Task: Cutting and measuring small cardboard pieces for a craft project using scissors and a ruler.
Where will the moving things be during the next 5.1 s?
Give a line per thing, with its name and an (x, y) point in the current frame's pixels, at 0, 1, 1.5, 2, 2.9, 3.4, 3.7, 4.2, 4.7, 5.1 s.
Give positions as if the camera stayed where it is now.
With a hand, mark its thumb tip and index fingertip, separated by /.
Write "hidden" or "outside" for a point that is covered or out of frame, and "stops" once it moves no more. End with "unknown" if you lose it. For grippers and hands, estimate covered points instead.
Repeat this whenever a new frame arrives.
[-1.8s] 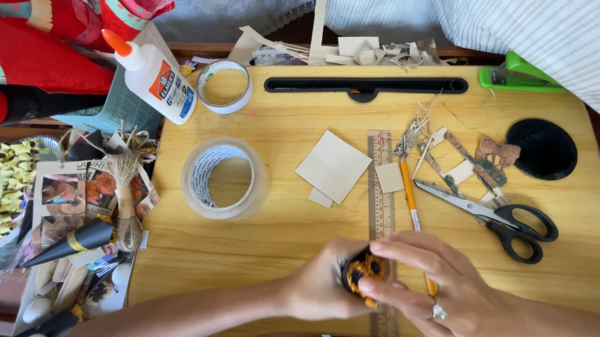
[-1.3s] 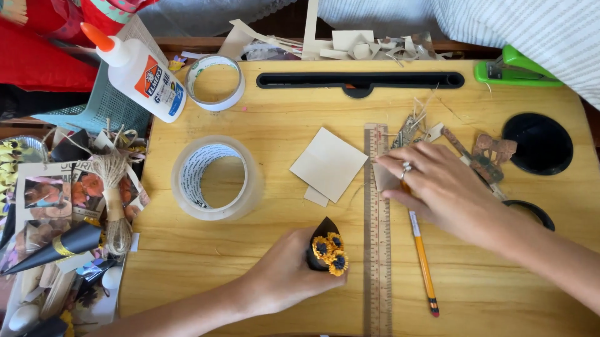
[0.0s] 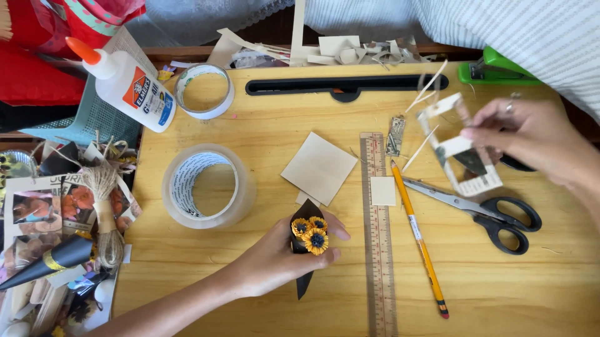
black paper cone bouquet with sunflowers: (307, 242) (293, 237) (291, 232) (301, 228) (298, 221) (295, 216) (285, 216) (282, 208) (258, 210) (280, 217)
printed cardboard frame tag with twine loop: (457, 145) (477, 143) stops
small banknote-print paper tag: (396, 136) (396, 136) (396, 136) (393, 138) (458, 165) stops
thin cardboard offcut strips: (422, 117) (422, 117) (422, 117) (411, 89) (398, 108) (383, 82) (380, 51) (375, 64) stops
large cream cardboard square: (319, 168) (319, 168) (319, 168) (319, 168) (319, 168) (319, 168) (319, 168) (319, 168) (319, 168) (304, 162)
small cream cardboard rectangle: (382, 191) (382, 191) (382, 191) (382, 191) (382, 191) (382, 191) (382, 191) (382, 191) (370, 191) (374, 195)
left hand: (335, 252)/(343, 242) (322, 240)/(331, 233) (319, 232)/(329, 229) (330, 226)/(340, 226) (327, 221)/(337, 222) (324, 222)/(334, 217) (319, 227)/(330, 217) (305, 210)/(320, 192) (274, 194)/(287, 211) (308, 235)/(293, 236)
right hand: (468, 141)/(467, 136) (431, 206)/(397, 177) (436, 154)/(413, 133) (399, 141)/(385, 120) (415, 129)/(396, 98) (393, 90)/(394, 88) (386, 56)/(386, 54) (379, 174)/(365, 161) (384, 198)/(370, 180) (322, 200)/(308, 164)

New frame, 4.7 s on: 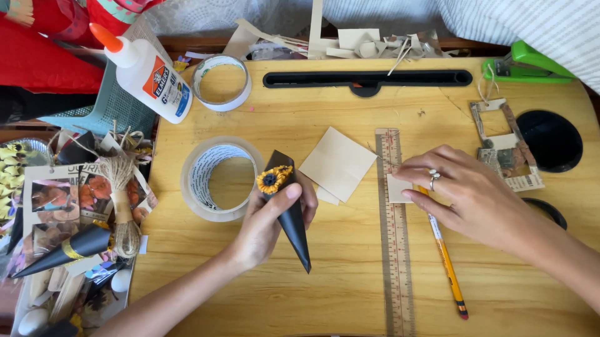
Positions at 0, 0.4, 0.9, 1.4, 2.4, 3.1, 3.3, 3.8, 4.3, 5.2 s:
black paper cone bouquet with sunflowers: (285, 204) (306, 211) (270, 260) (252, 241) hidden (253, 237) stops
large cream cardboard square: (337, 164) (323, 157) (326, 130) (335, 137) stops
small cream cardboard rectangle: (327, 196) (327, 196) (327, 196) (340, 196) (350, 201) (356, 204) (354, 206) (362, 190) (389, 182) (417, 204)
small cream cardboard rectangle: (399, 188) (400, 192) (400, 196) (400, 192) (398, 183) (393, 183) (393, 186) (390, 178) (413, 183) (417, 210)
left hand: (300, 188)/(311, 206) (332, 231)/(316, 231) (247, 269)/(259, 244) (262, 257)/(223, 229) (343, 211)/(339, 194) (352, 206)/(374, 190) (349, 210)/(367, 193) (355, 189)/(359, 158) (372, 183)/(371, 138) (402, 213)/(406, 206)
right hand: (408, 195)/(393, 176) (341, 196)/(327, 159) (350, 154)/(330, 139) (346, 211)/(334, 190) (408, 201)/(401, 172) (404, 204)/(396, 173) (408, 208)/(394, 167) (412, 191)/(407, 183) (431, 197)/(432, 194) (429, 228)/(430, 215)

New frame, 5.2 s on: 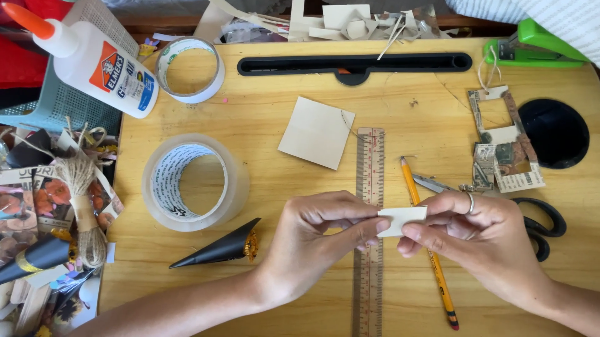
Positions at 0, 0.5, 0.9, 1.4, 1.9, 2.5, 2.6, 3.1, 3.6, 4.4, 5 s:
small cream cardboard rectangle: (400, 222) (398, 220) (395, 219) (397, 232) (398, 233) (397, 234) (397, 233) (397, 233) (394, 227) (396, 218) (387, 212)
small cream cardboard rectangle: (403, 221) (400, 219) (397, 218) (399, 232) (399, 232) (398, 233) (398, 232) (398, 232) (396, 226) (398, 217) (390, 211)
left hand: (384, 229)/(388, 220) (380, 226)/(385, 214) (381, 223)/(380, 218) (391, 245)/(383, 240) (386, 236)/(386, 225) (386, 236)/(385, 227) (387, 236)/(385, 227) (388, 235)/(387, 228) (380, 230)/(381, 221) (382, 227)/(383, 213) (371, 216)/(373, 208)
right hand: (416, 240)/(418, 225) (415, 237)/(418, 222) (412, 236)/(409, 222) (412, 245)/(412, 220) (411, 245)/(410, 227) (410, 243)/(407, 228) (411, 243)/(406, 227) (411, 242)/(406, 227) (399, 248)/(393, 232) (417, 230)/(409, 210) (420, 225)/(408, 215)

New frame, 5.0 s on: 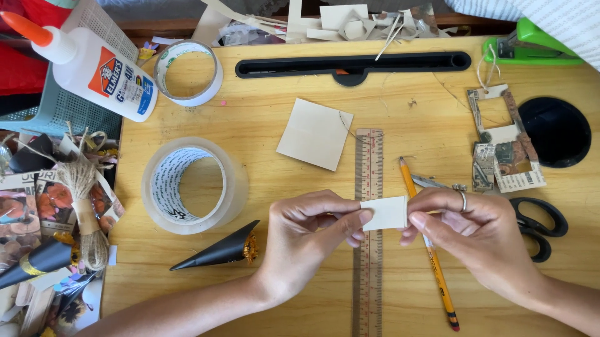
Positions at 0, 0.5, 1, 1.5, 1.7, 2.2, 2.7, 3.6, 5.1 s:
small cream cardboard rectangle: (383, 213) (384, 213) (383, 212) (384, 212) (383, 212) (384, 215) (376, 224) (377, 234) (369, 222)
small cream cardboard rectangle: (386, 213) (386, 212) (385, 211) (385, 211) (385, 211) (386, 214) (377, 223) (379, 233) (371, 221)
black-handled scissors: (530, 221) (530, 221) (530, 221) (530, 221) (530, 221) (530, 221) (530, 221) (530, 221) (491, 212)
left hand: (367, 218)/(369, 210) (369, 217)/(371, 212) (369, 218)/(370, 210) (370, 219)/(370, 210) (370, 218)/(369, 211) (369, 221)/(370, 212) (378, 233)/(378, 235) (381, 244)/(374, 257) (369, 228)/(370, 228)
right hand: (417, 227)/(405, 216) (408, 229)/(399, 218) (406, 223)/(400, 221) (407, 223)/(402, 221) (407, 223)/(402, 221) (405, 226)/(402, 223) (405, 241)/(393, 226) (400, 248)/(393, 240) (519, 240)/(521, 207)

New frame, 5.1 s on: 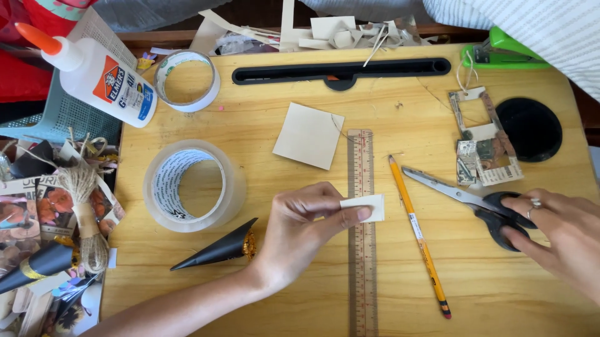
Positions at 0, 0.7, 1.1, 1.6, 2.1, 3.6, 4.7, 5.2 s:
small cream cardboard rectangle: (364, 209) (397, 199) (395, 208) (395, 204) (397, 206) (392, 203) (390, 201) (385, 194)
small cream cardboard rectangle: (366, 208) (399, 199) (397, 208) (397, 203) (398, 206) (394, 203) (392, 201) (387, 194)
black-handled scissors: (477, 202) (436, 244) (419, 238) (415, 233) (413, 236) (412, 234) (412, 234) (418, 210)
left hand: (364, 215)/(365, 214) (394, 212)/(398, 199) (394, 214)/(402, 215) (395, 209)/(400, 216) (397, 211)/(402, 213) (391, 211)/(394, 206) (391, 209)/(393, 200) (390, 203)/(389, 215)
right hand: (506, 229)/(506, 198) (432, 327)/(397, 251) (419, 309)/(386, 253) (416, 301)/(386, 253) (401, 301)/(389, 256) (386, 282)/(391, 256) (385, 276)/(394, 262) (408, 266)/(386, 247)

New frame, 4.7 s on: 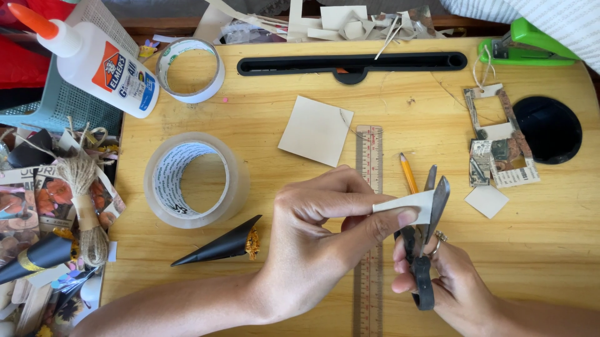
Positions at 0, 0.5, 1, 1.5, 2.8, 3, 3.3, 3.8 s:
small cream cardboard rectangle: (406, 207) (401, 199) (416, 225) (413, 223) (419, 247) (433, 246) (416, 203) (398, 207)
small cream cardboard rectangle: (408, 207) (403, 199) (418, 225) (414, 223) (419, 247) (433, 246) (418, 202) (416, 201)
black-handled scissors: (423, 239) (432, 216) (492, 187) (505, 215) (506, 185) (510, 182) (494, 153) (498, 160)
left hand: (406, 216)/(409, 206) (407, 210)/(405, 223) (422, 229)/(391, 245) (417, 229)/(394, 245) (415, 226)/(406, 225) (414, 231)/(420, 234) (408, 212)/(415, 204) (394, 211)/(411, 195)
right hand: (391, 279)/(401, 266) (419, 273)/(394, 251) (438, 247)/(433, 247) (428, 256)/(427, 247) (443, 240)/(444, 241) (446, 240)/(445, 236) (451, 214)/(436, 208) (437, 219)/(433, 209)

